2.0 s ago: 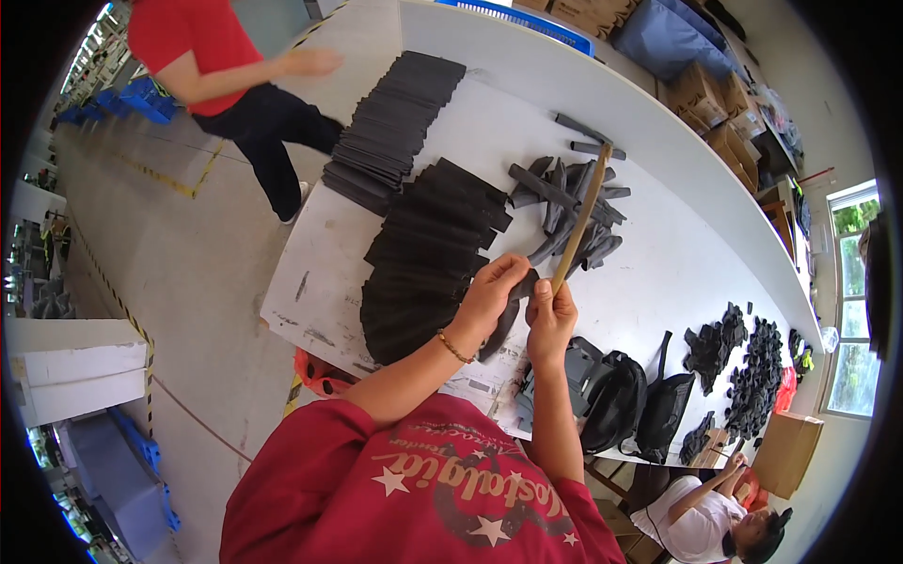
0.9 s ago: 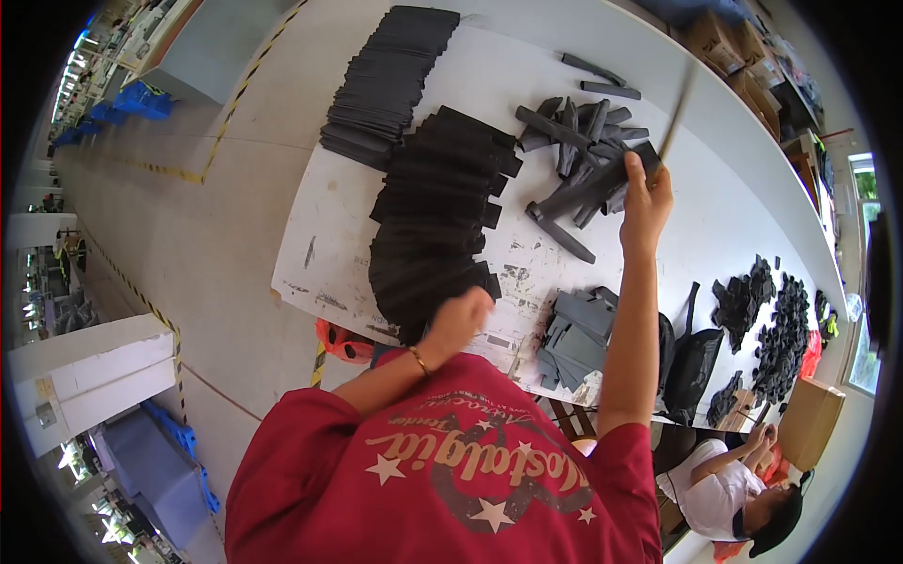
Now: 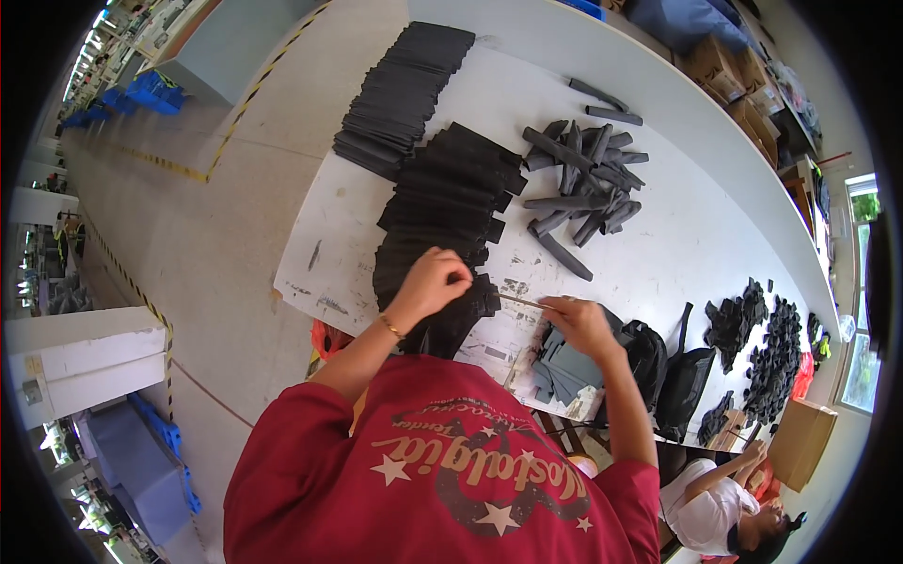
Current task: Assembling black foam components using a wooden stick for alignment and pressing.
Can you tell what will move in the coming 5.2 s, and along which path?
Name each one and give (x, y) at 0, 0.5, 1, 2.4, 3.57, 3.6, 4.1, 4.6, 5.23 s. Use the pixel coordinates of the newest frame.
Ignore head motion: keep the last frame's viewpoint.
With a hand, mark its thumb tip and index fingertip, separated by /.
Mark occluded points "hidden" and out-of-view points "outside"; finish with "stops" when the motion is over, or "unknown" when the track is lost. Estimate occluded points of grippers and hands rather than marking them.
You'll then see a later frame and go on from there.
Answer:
wooden stick: (519, 300) (466, 261) (487, 319) (538, 330) (583, 180) (580, 186) (571, 201) (556, 237) (515, 305)
dark grey fabric tube: (466, 288) (462, 263) (476, 294) (467, 249) (542, 279) (542, 279) (531, 295) (611, 167) hidden
left hand: (467, 283)/(464, 280) (456, 248)/(470, 250) (466, 236)/(477, 247) (415, 166)/(435, 176) (552, 260)/(552, 252) (550, 255)/(549, 248) (483, 193)/(493, 205) (469, 302)/(464, 289) (482, 299)/(481, 294)
right hand: (547, 315)/(545, 305) (499, 314)/(501, 300) (517, 374)/(509, 368) (539, 388)/(545, 381) (562, 256)/(572, 249) (555, 260)/(569, 251) (555, 272)/(556, 273) (585, 283)/(581, 273) (552, 323)/(548, 310)

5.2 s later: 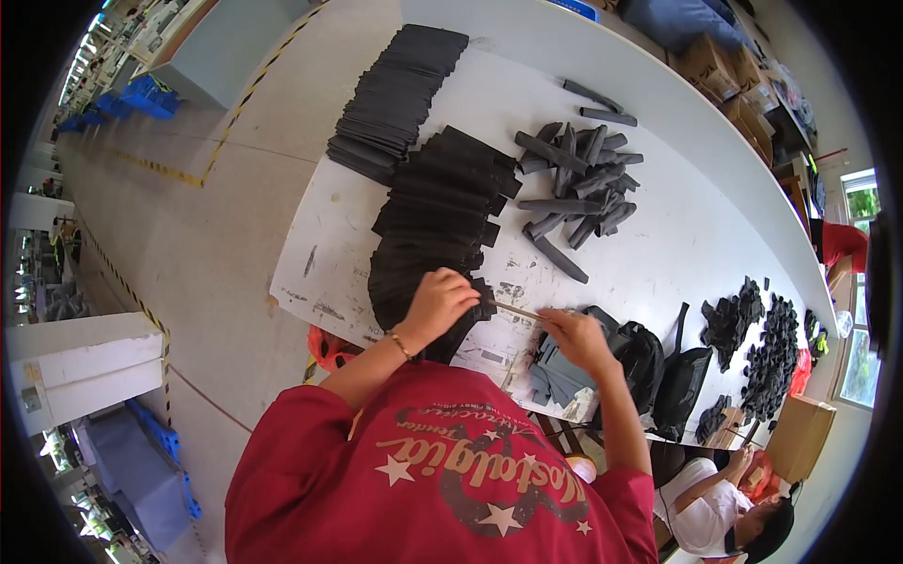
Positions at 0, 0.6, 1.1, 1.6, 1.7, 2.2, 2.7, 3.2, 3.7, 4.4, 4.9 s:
wooden stick: (511, 309) (464, 273) (501, 354) (492, 349) (530, 331) (533, 211) (516, 210) (542, 215) (573, 212) (509, 245) (746, 259)
dark grey fabric tube: (474, 296) (463, 273) (400, 211) (433, 214) (449, 213) (501, 266) (504, 272) (491, 277) (513, 293) (511, 292) (487, 310)
left hand: (477, 304)/(476, 299) (457, 256)/(469, 259) (387, 186)/(399, 191) (419, 189)/(439, 197) (441, 188)/(459, 200) (491, 238)/(502, 256) (492, 268)/(494, 261) (489, 279)/(497, 268) (513, 282)/(500, 288) (514, 273)/(518, 287) (487, 292)/(480, 304)
right hand: (548, 327)/(543, 313) (492, 328)/(492, 312) (523, 396)/(517, 385) (522, 400)/(514, 391) (537, 389)/(531, 385) (505, 278)/(498, 279) (507, 278)/(504, 283) (511, 279)/(505, 286) (537, 278)/(528, 289) (534, 301)/(540, 292) (680, 270)/(666, 273)

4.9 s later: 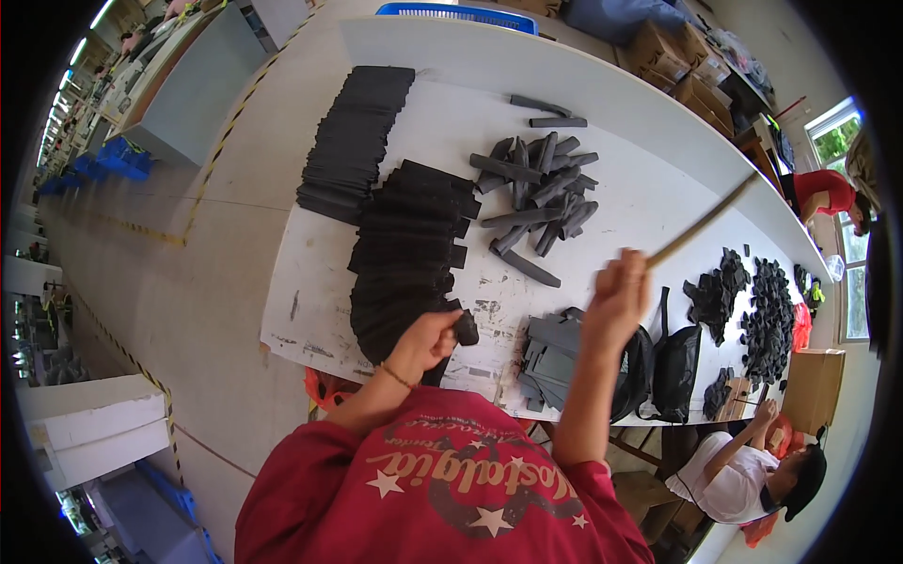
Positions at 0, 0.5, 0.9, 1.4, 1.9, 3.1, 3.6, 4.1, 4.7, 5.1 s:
wooden stick: (698, 226) (503, 227) (552, 184) (605, 169) (587, 161) (512, 222) (513, 258) (492, 299) (502, 257) (510, 264)
dark grey fabric tube: (464, 329) (488, 315) (500, 297) (541, 281) (542, 296) (491, 305) (526, 180) stops
left hand: (459, 311)/(453, 323) (477, 301)/(480, 312) (485, 303)/(480, 317) (467, 298)/(463, 279) (488, 291)/(495, 284) (428, 205)/(445, 217) (426, 346)/(422, 341) (429, 390)/(434, 386) (392, 374)/(399, 369) (429, 176)/(429, 171)
right hand: (634, 253)/(620, 258) (494, 299)/(497, 303) (517, 259)/(514, 267) (574, 228)/(564, 236) (565, 237)/(552, 242) (503, 289)/(502, 295) (534, 303)/(529, 300) (514, 345)/(512, 342) (508, 309)/(507, 306) (526, 308)/(523, 311)

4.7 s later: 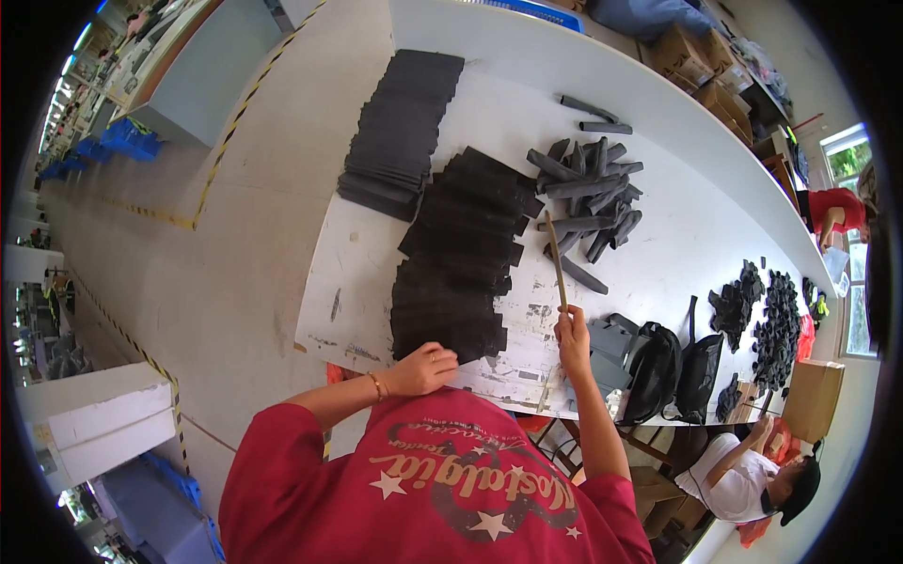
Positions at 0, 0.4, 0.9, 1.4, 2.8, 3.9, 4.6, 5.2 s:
wooden stick: (557, 262) (564, 269) (551, 230) (546, 221) (502, 253) (492, 282) (573, 197) (651, 197)
dark grey fabric tube: hidden hidden (498, 190) (498, 192) (499, 212) (472, 204) (512, 277) (619, 191)
left hand: (446, 379)/(455, 374) (493, 176)/(494, 171) (501, 179)/(498, 176) (504, 183)/(502, 180) (508, 169)/(509, 176) (469, 161)/(474, 183) (452, 150)/(479, 155) (526, 221)/(526, 216)
right hand: (562, 314)/(559, 311) (579, 314)/(575, 317) (577, 266)/(578, 264) (579, 252)/(581, 252) (508, 291)/(506, 281) (508, 348)/(505, 348) (544, 264)/(542, 265) (638, 236)/(643, 234)

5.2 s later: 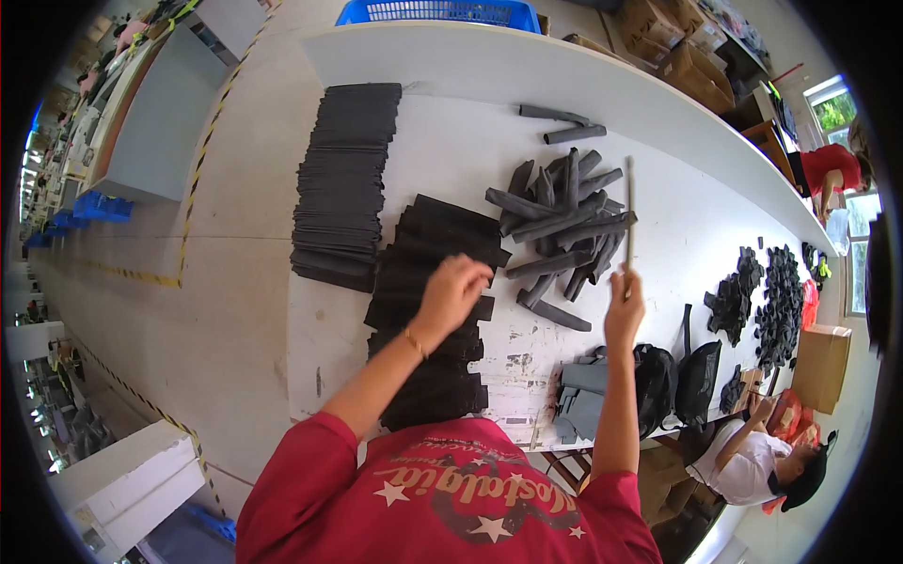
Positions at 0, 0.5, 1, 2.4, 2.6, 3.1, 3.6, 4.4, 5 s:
wooden stick: (629, 226) (525, 298) (529, 296) (528, 297) (532, 297) (532, 300) (473, 300) (486, 355) (538, 344)
dark grey fabric tube: hidden (472, 257) (470, 259) (471, 264) (472, 264) (471, 265) (466, 299) (475, 295) (445, 244)
left hand: (486, 283)/(486, 277) (469, 257)/(466, 257) (468, 258)/(466, 256) (471, 267)/(470, 266) (471, 267)/(470, 266) (469, 267)/(469, 265) (452, 266)/(439, 254) (385, 254)/(399, 254) (422, 204)/(446, 219)
right hand: (617, 275)/(623, 268) (567, 334)/(566, 325) (573, 334)/(572, 325) (576, 332)/(574, 323) (581, 330)/(579, 323) (580, 336)/(578, 329) (507, 340)/(500, 338) (505, 401)/(500, 397) (536, 401)/(538, 398)

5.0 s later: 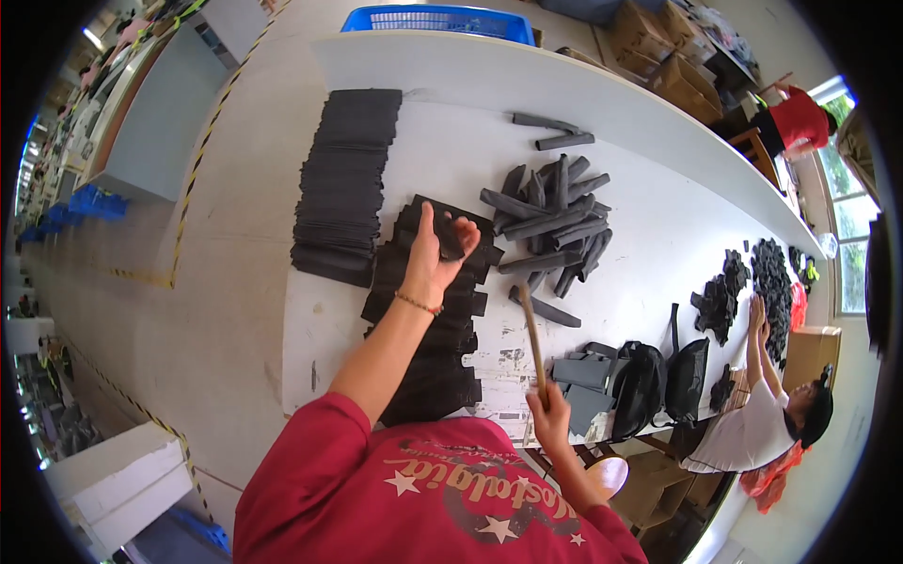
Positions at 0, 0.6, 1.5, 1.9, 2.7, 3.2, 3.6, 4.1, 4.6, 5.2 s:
wooden stick: (533, 338) (456, 232) (483, 284) (618, 222) (613, 261) (537, 297) (529, 294) (453, 284) (473, 330) (481, 353)
dark grey fabric tube: (449, 237) (472, 267) (471, 286) (538, 291) (603, 271) stops
dark grey fabric tube: hidden hidden hidden hidden hidden (476, 257) (481, 260) (460, 296) (461, 303) (467, 303)
left hand: (428, 200)/(450, 215) (451, 248)/(486, 255) (447, 230)/(455, 244) (527, 309)/(522, 304) (461, 264)/(458, 265) (477, 262)/(474, 260) (483, 269)/(481, 266) (456, 273)/(465, 272) (454, 257)/(461, 257) (444, 261)/(462, 268)
right hand: (531, 393)/(533, 391) (482, 282)/(487, 274) (485, 315)/(490, 314) (564, 285)/(565, 280) (612, 284)/(610, 279) (566, 337)/(567, 331) (565, 323)/(567, 313) (481, 338)/(478, 324) (488, 368)/(485, 359) (505, 403)/(500, 393)

